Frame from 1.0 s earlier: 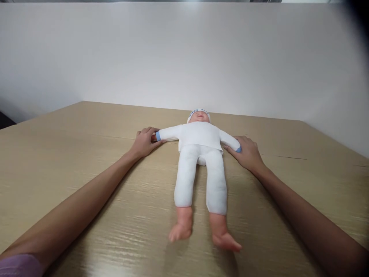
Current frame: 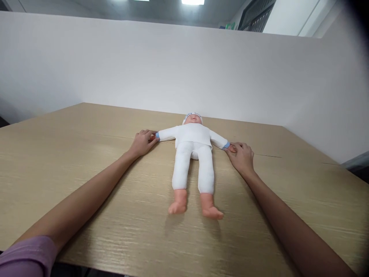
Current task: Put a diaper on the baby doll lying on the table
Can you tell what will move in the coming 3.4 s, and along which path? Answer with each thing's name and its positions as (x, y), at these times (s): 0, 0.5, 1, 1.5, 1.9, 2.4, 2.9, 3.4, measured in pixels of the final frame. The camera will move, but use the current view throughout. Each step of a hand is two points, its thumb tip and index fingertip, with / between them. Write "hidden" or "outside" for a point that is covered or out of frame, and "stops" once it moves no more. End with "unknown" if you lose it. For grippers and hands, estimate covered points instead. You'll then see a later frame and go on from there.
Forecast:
left hand: (158, 138)/(158, 135) (153, 134)/(152, 136) (151, 135)/(152, 138) (150, 135)/(149, 139) (150, 134)/(150, 138) (151, 134)/(149, 139) (150, 136)/(149, 141) (147, 145)/(147, 143)
right hand: (227, 148)/(230, 144) (232, 148)/(232, 144) (237, 149)/(234, 148) (235, 148)/(234, 148) (235, 148)/(234, 148) (235, 147)/(235, 147) (235, 147)/(235, 148) (238, 162)/(238, 159)

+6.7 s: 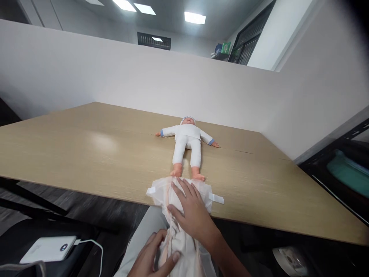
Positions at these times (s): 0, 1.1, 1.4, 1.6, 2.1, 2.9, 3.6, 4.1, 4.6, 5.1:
baby doll in white outfit: (188, 138) (188, 138) (188, 138) (188, 138) (188, 138) (188, 138) (188, 129) (194, 126) (192, 127) (189, 135)
white disposable diaper: (183, 227) (181, 214) (181, 214) (182, 213) (181, 213) (181, 210) (182, 199) (185, 162) (185, 153) (185, 157)
left hand: (174, 250)/(172, 240) (150, 193)/(150, 187) (155, 194)/(150, 193) (157, 194)/(151, 194) (145, 188)/(141, 187) (175, 164)/(197, 166) (203, 137)/(208, 130) (200, 127)/(204, 121) (199, 130)/(203, 122) (196, 148)/(203, 139)
right hand: (171, 206)/(171, 184) (169, 206)/(172, 185) (170, 206)/(172, 185) (169, 206)/(172, 185) (169, 206)/(172, 186) (177, 201)/(172, 183) (176, 184)/(172, 169) (179, 146)/(178, 141) (190, 135)/(187, 136) (196, 148)/(197, 140)

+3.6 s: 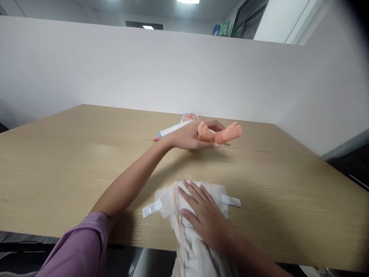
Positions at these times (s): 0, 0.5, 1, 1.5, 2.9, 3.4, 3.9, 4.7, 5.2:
baby doll in white outfit: (193, 132) (200, 127) (198, 129) (196, 140) (191, 142) (191, 140) (191, 140) (190, 151) (190, 152)
white disposable diaper: (193, 229) (192, 172) (191, 163) (191, 168) (191, 168) (193, 160) (191, 143) (190, 159) (188, 162)
left hand: (219, 148)/(226, 136) (214, 134)/(219, 123) (213, 138)/(218, 126) (209, 164)/(218, 149) (180, 184)/(185, 169) (184, 158)/(185, 160) (188, 127)/(186, 130) (177, 132)/(176, 133) (213, 159)/(207, 150)
right hand: (183, 210)/(177, 189) (183, 152)/(181, 145) (196, 139)/(191, 140) (207, 159)/(208, 148) (214, 177)/(205, 171) (209, 160)/(204, 163) (201, 130)/(197, 133) (214, 147)/(213, 148) (216, 163)/(223, 164)

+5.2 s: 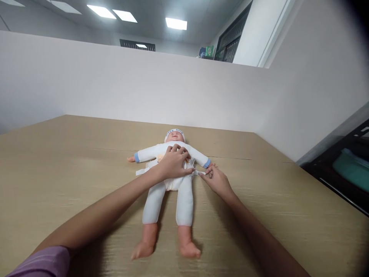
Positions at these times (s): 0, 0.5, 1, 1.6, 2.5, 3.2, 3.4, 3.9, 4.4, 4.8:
left hand: (195, 170)/(190, 161) (193, 171)/(192, 150) (186, 171)/(191, 145) (156, 164)/(157, 158) (146, 156)/(142, 165) (163, 154)/(162, 156) (162, 155)/(162, 153) (162, 155)/(156, 151) (166, 195)/(160, 198) (170, 188)/(160, 191)
right hand: (201, 173)/(207, 175) (193, 156)/(197, 163) (187, 163)/(187, 161) (188, 171)/(182, 157) (158, 162)/(167, 161) (165, 155)/(171, 160) (167, 155)/(173, 159) (174, 154)/(176, 154) (182, 193)/(181, 193) (178, 191)/(178, 190)

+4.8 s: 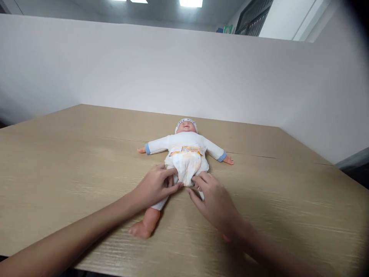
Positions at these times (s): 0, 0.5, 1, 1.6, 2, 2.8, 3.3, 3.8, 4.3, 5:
left hand: (183, 184)/(172, 186) (178, 182)/(178, 181) (179, 184)/(175, 185) (180, 178)/(173, 170) (181, 176)/(180, 176) (183, 177)/(184, 176) (178, 170)/(178, 174) (176, 169)/(176, 171) (176, 167)/(172, 173) (163, 153)/(160, 149)
right hand: (191, 188)/(192, 187) (190, 194)/(188, 184) (189, 186)/(193, 186) (197, 180)/(205, 177) (194, 182)/(197, 183) (194, 181)/(197, 185) (196, 177)/(198, 184) (195, 178)/(195, 184) (197, 178)/(198, 180) (215, 160)/(218, 152)

